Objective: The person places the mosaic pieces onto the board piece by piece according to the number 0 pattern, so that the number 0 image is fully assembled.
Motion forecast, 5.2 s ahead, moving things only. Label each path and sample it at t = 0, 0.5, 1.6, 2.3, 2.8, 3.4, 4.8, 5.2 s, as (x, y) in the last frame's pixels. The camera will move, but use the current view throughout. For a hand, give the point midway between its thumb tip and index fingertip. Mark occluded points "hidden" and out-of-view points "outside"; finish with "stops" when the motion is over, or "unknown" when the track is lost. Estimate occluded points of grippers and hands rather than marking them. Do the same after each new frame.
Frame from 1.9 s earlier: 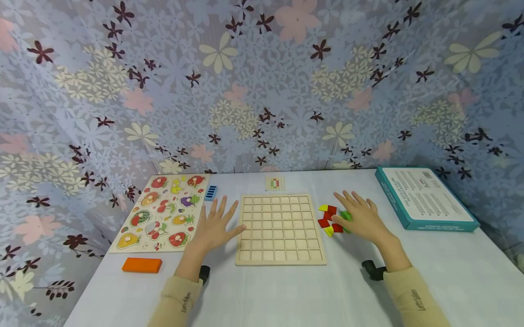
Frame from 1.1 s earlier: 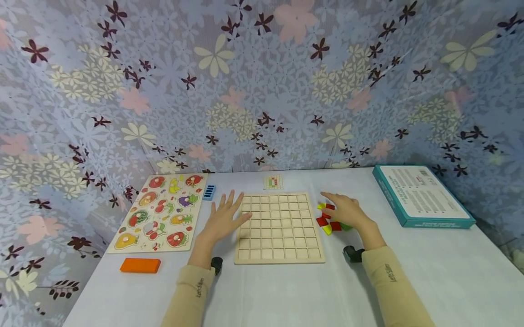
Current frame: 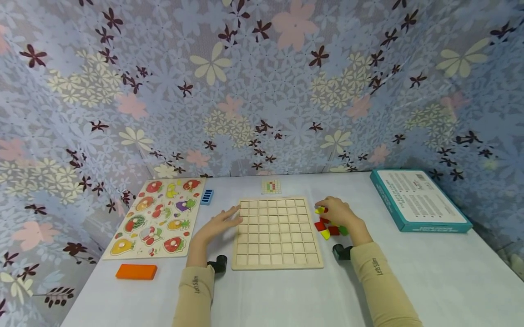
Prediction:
yellow quarter-circle mosaic piece: (319, 211) (320, 211) (317, 210) (308, 204) (305, 203) (297, 202) (276, 207) (269, 209)
left hand: (248, 211) (247, 228) unknown
right hand: (323, 210) (324, 211) (322, 209) (315, 199) (311, 198) (303, 199) (283, 203) (276, 204)

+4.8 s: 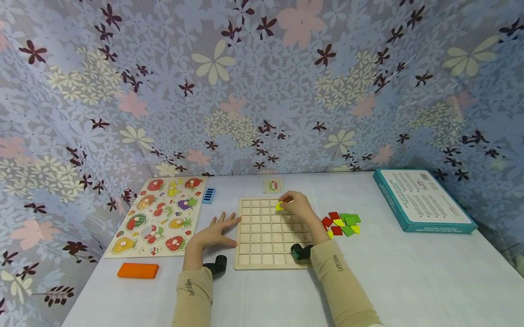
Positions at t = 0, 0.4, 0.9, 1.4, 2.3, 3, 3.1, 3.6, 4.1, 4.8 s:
yellow quarter-circle mosaic piece: (279, 206) (272, 208) (267, 209) stops
right hand: (286, 202) (279, 203) (274, 205) (274, 206) (272, 209) (276, 206) (276, 206) (285, 205) (296, 204) (315, 205)

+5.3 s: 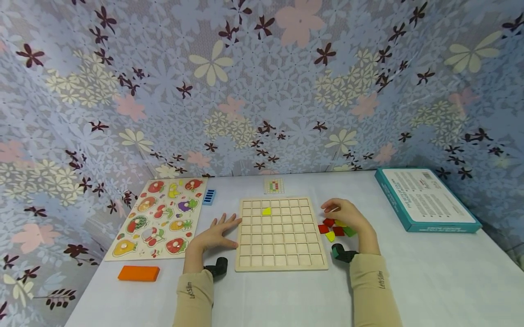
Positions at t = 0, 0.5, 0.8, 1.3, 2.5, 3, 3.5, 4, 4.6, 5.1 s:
yellow quarter-circle mosaic piece: (340, 223) (340, 223) (339, 222) (339, 221) (335, 214) (329, 206) (318, 209) (315, 209) (311, 208) (304, 209)
right hand: (328, 210) (339, 216) (342, 218) (342, 219) (336, 212) (331, 205) (326, 204) (324, 205) (319, 203) (312, 205)

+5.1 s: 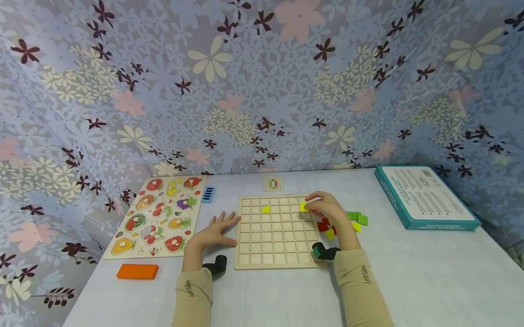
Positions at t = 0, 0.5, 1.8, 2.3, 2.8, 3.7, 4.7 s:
yellow quarter-circle mosaic piece: (304, 207) (297, 209) (286, 209) stops
right hand: (311, 203) (305, 204) (293, 205) (291, 205) (292, 207) (295, 204) (310, 205)

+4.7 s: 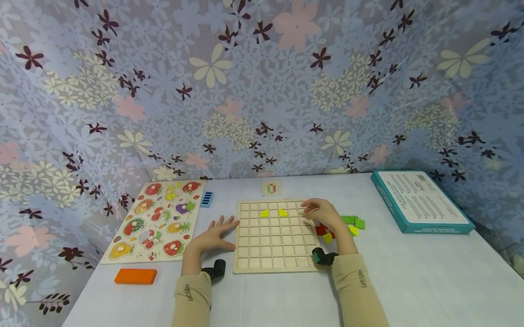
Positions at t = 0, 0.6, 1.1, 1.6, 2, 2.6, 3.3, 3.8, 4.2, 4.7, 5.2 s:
red square mosaic piece: (326, 223) (326, 223) (326, 223) (324, 221) (321, 219) (321, 213) (313, 206) (306, 209) (298, 208) (287, 209) (280, 210)
right hand: (309, 209) (321, 213) (328, 221) (327, 220) (324, 218) (323, 213) (319, 205) (312, 205) (304, 205) (293, 205) (287, 206)

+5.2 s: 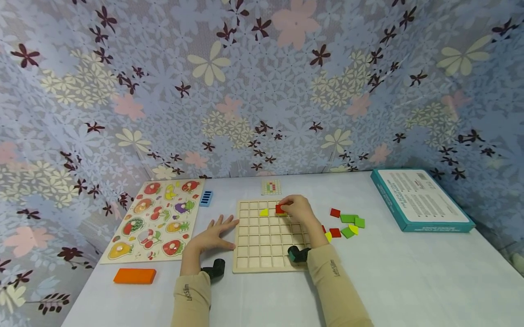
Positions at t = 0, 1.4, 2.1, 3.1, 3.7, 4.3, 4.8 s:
right hand: (287, 205) (281, 207) (284, 205) (300, 204) (314, 203) (327, 204) (336, 208)

